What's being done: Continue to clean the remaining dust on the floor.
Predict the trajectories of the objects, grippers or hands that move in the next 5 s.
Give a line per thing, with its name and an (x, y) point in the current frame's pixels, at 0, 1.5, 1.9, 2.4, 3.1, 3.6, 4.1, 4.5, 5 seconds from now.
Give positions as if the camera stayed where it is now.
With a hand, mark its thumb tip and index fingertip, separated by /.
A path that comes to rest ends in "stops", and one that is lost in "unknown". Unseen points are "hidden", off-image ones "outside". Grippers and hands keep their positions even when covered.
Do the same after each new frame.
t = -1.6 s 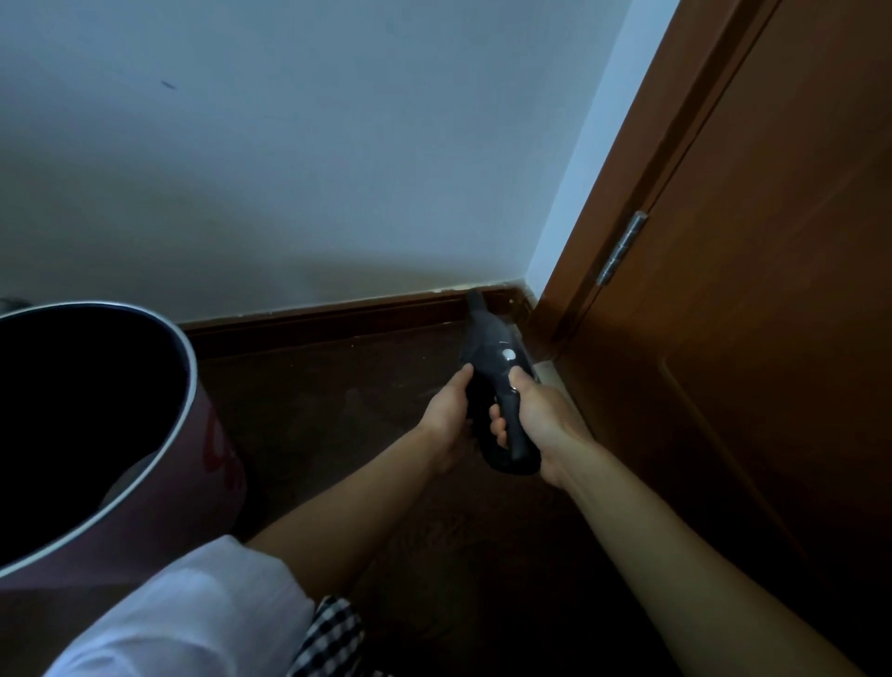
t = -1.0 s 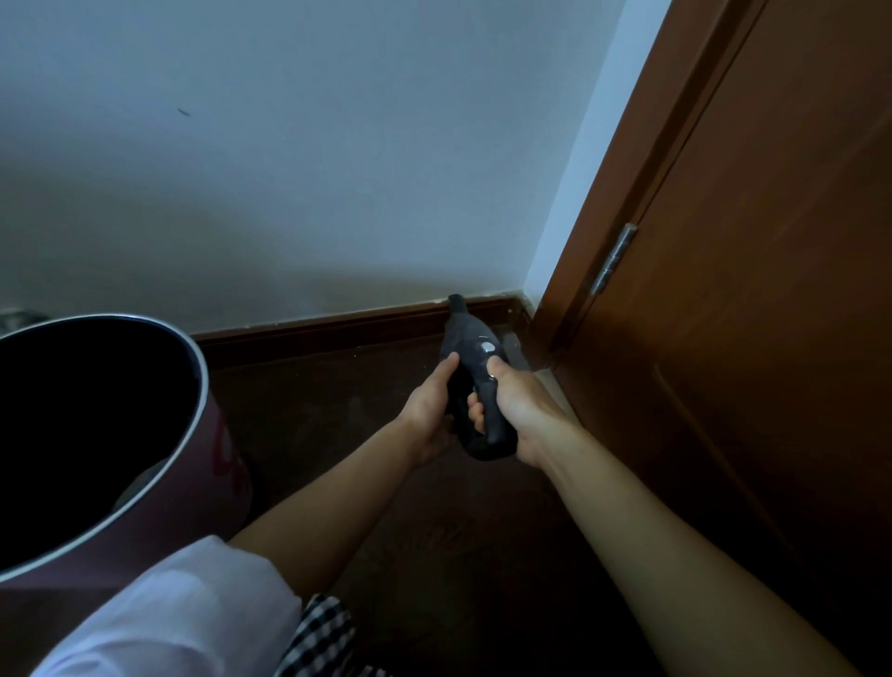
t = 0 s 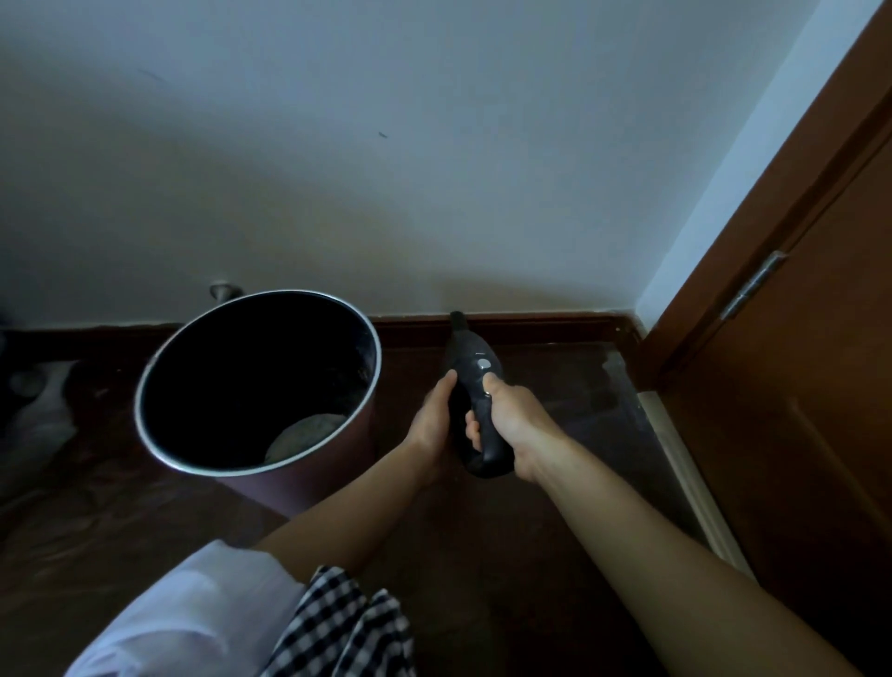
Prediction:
black handheld vacuum body with handle: (482, 410) (189, 404) (148, 394) (171, 396) (324, 415) (416, 421) (516, 434) (484, 435) (327, 455)
black vacuum dust cup with nozzle: (467, 346) (134, 354) (86, 346) (114, 347) (292, 353) (391, 355) (489, 377) (464, 377) (291, 399)
left hand: (459, 373)/(472, 386) (157, 401)/(195, 404) (116, 387)/(157, 389) (139, 383)/(182, 387) (297, 390)/(335, 401) (394, 386)/(426, 405) (491, 395)/(517, 423) (461, 398)/(492, 418) (298, 426)/(316, 456)
right hand: (483, 377)/(467, 401) (160, 375)/(157, 408) (121, 362)/(114, 395) (139, 365)/(124, 398) (310, 381)/(293, 414) (410, 386)/(394, 415) (513, 400)/(495, 429) (481, 402)/(470, 424) (319, 419)/(308, 453)

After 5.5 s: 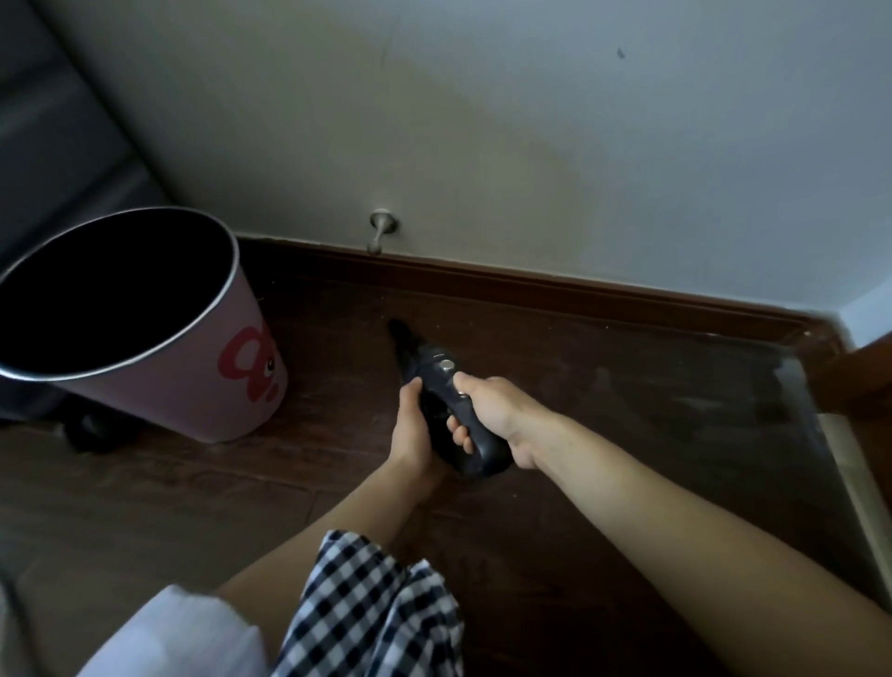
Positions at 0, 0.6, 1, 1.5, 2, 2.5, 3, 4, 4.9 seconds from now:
black handheld vacuum body with handle: (461, 415) (725, 431) (803, 450) (832, 452) (881, 462) (835, 482) (723, 478) (570, 489) (512, 300)
black vacuum dust cup with nozzle: (415, 352) (682, 361) (762, 372) (794, 375) (864, 379) (795, 385) (618, 330) (464, 349) (401, 190)
left hand: (427, 380)/(466, 405) (663, 376)/(673, 411) (740, 392)/(735, 420) (782, 401)/(762, 430) (812, 419)/(836, 465) (773, 414)/(785, 463) (632, 346)/(636, 377) (512, 362)/(480, 357) (433, 188)/(409, 194)
right hand: (455, 375)/(439, 409) (720, 395)/(689, 422) (795, 414)/(754, 436) (824, 418)/(780, 435) (864, 425)/(830, 436) (833, 438)/(781, 462) (672, 452)/(665, 482) (536, 433)/(536, 492) (482, 268)/(505, 338)

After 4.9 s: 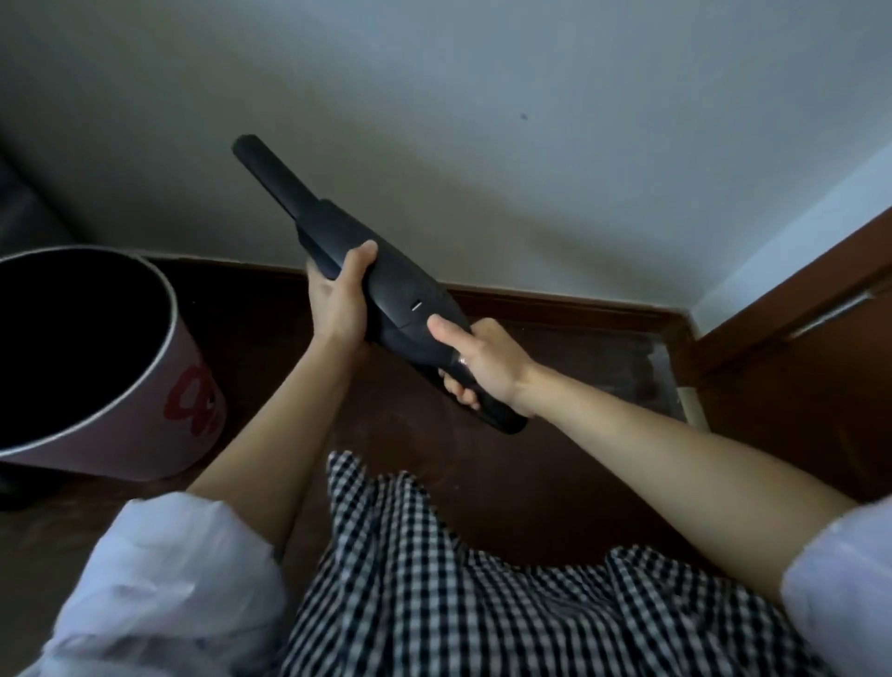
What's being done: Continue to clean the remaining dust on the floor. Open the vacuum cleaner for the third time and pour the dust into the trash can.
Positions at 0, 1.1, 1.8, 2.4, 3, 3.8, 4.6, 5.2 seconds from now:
black handheld vacuum body with handle: (457, 360) (427, 430) (437, 398) (440, 404) (434, 426) stops
black vacuum dust cup with nozzle: (344, 241) (340, 337) (322, 388) (305, 398) (246, 452) outside outside (16, 275)
small white pleated filter with black rim: hidden (314, 521) (314, 521) (314, 521) (293, 512) (119, 304) (155, 379) (158, 298)
left hand: (376, 245)/(350, 241) (331, 310)/(371, 327) (315, 359)/(341, 370) (286, 372)/(321, 379) (221, 425)/(265, 425) outside outside outside/(25, 265)
right hand: (426, 318)/(448, 376) (408, 422)/(426, 457) (423, 420)/(449, 426) (433, 423)/(453, 398) (284, 529)/(306, 531) (163, 278)/(160, 300) (142, 363)/(164, 351) (195, 263)/(186, 286)

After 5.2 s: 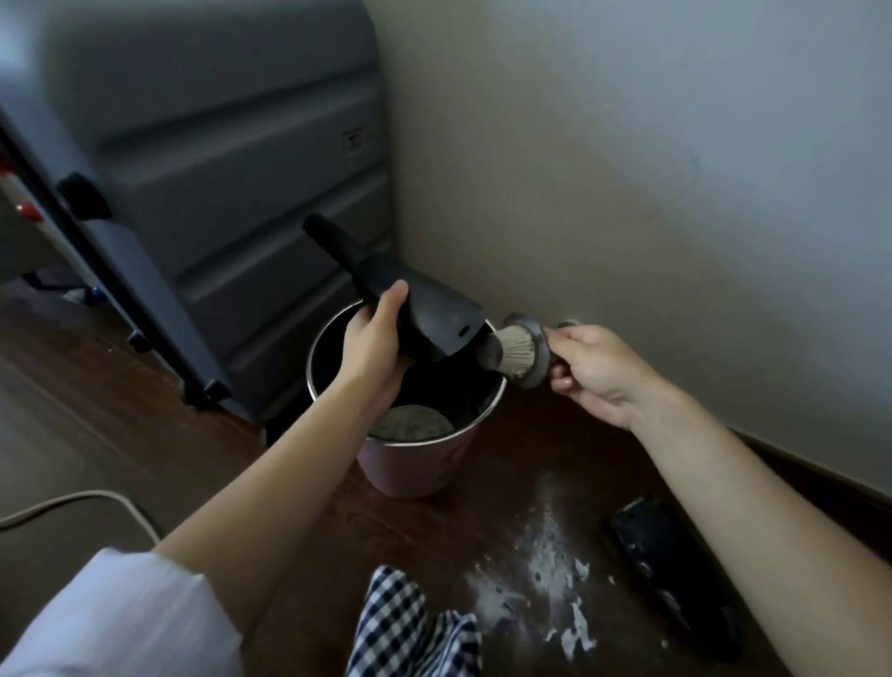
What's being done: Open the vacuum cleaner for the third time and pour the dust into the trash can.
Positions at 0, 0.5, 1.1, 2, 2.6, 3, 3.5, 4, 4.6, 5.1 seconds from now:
black vacuum dust cup with nozzle: (415, 300) (611, 326) (671, 363) (644, 401) (643, 417) (641, 419) (636, 431) (626, 428) (616, 444) (582, 470)
small white pleated filter with black rim: (519, 350) (690, 346) (704, 381) (725, 435) hidden hidden hidden hidden (630, 452) (595, 481)
left hand: (406, 285)/(418, 294) (588, 304)/(631, 320) (646, 366)/(705, 379) (640, 391)/(684, 416) (635, 413)/(672, 436) (629, 409)/(661, 422) (622, 408)/(667, 430) (617, 408)/(652, 438) (604, 409)/(630, 438) (577, 426)/(595, 454)
right hand: (535, 328)/(531, 346) (655, 345)/(641, 341) (688, 393)/(681, 402) (744, 425)/(737, 422) (664, 447)/(662, 447) (667, 424)/(648, 436) (666, 420)/(663, 440) (634, 443)/(635, 435) (698, 458)/(696, 460) (656, 553)/(660, 579)

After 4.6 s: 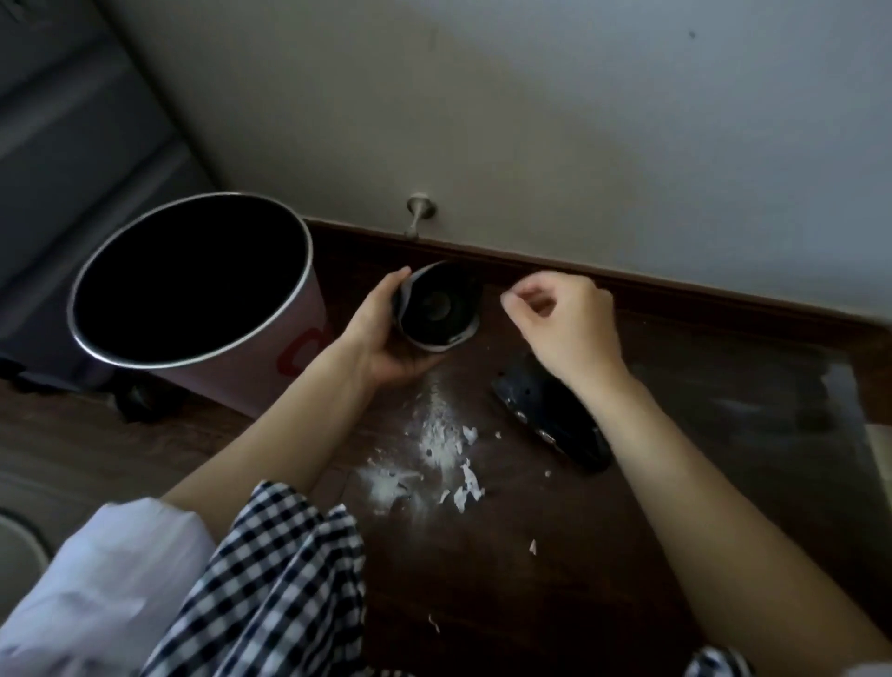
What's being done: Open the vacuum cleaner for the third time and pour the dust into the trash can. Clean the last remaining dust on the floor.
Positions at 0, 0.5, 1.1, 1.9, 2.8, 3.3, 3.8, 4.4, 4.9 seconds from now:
black handheld vacuum body with handle: (551, 415) (539, 405) (513, 437) (534, 469) outside outside outside outside outside
black vacuum dust cup with nozzle: (438, 304) (423, 341) (424, 347) (439, 371) (492, 547) (461, 616) (471, 663) (469, 665) (477, 658)
small white pleated filter with black rim: (438, 306) (424, 347) hidden hidden hidden hidden hidden hidden hidden
left hand: (417, 271)/(450, 294) (405, 298)/(437, 323) (422, 319)/(452, 335) (456, 365)/(469, 390) (514, 555)/(536, 562) (487, 619)/(506, 620) (501, 654)/(518, 657) (535, 674)/(523, 656) (525, 652)/(521, 656)
right hand: (499, 293)/(503, 295) (519, 400)/(525, 421) (484, 408)/(492, 444) (509, 418)/(507, 477) (602, 652)/outside outside outside outside outside

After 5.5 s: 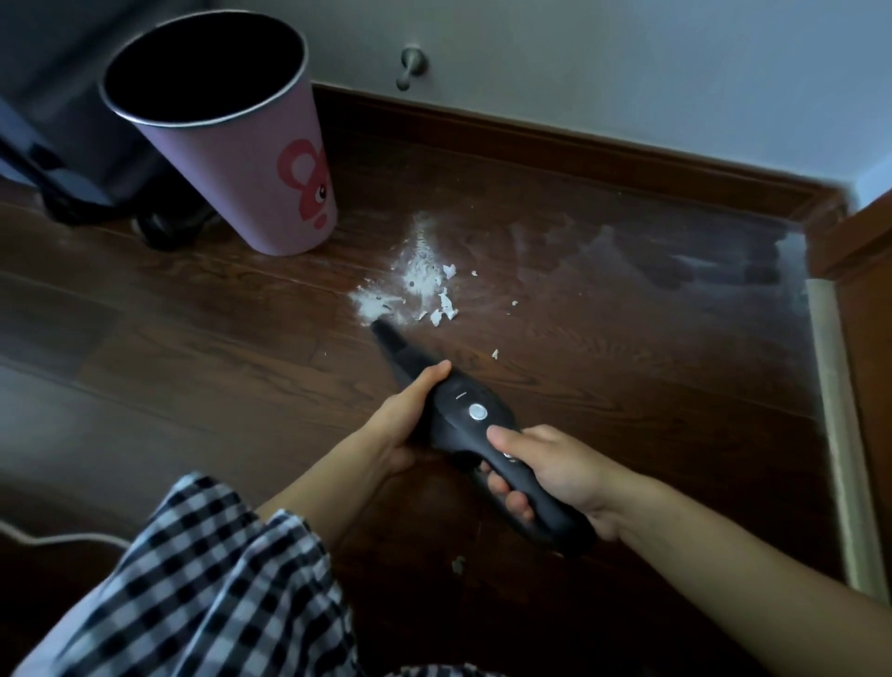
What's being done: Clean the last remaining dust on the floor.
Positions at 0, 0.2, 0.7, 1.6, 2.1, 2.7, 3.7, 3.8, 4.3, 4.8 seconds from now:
black handheld vacuum body with handle: (503, 458) (495, 454) (455, 411) (479, 388) (451, 355) (459, 282) (501, 402) (517, 416) (586, 443) (543, 387)
black vacuum dust cup with nozzle: (417, 368) (407, 365) (381, 332) (400, 316) (395, 290) (426, 225) (415, 341) (419, 354) (490, 362) (476, 311)
left hand: (460, 363)/(461, 392) (454, 359)/(457, 390) (406, 328)/(430, 359) (422, 314)/(448, 344) (408, 287)/(439, 318) (432, 235)/(445, 255) (437, 351)/(473, 369) (443, 364)/(478, 381) (511, 372)/(530, 392) (490, 323)/(506, 348)
right hand: (480, 430)/(482, 470) (470, 424)/(473, 465) (426, 374)/(428, 415) (450, 349)/(448, 392) (427, 317)/(424, 356) (439, 242)/(429, 272) (467, 366)/(479, 413) (479, 381)/(491, 427) (553, 403)/(549, 454) (521, 347)/(515, 393)

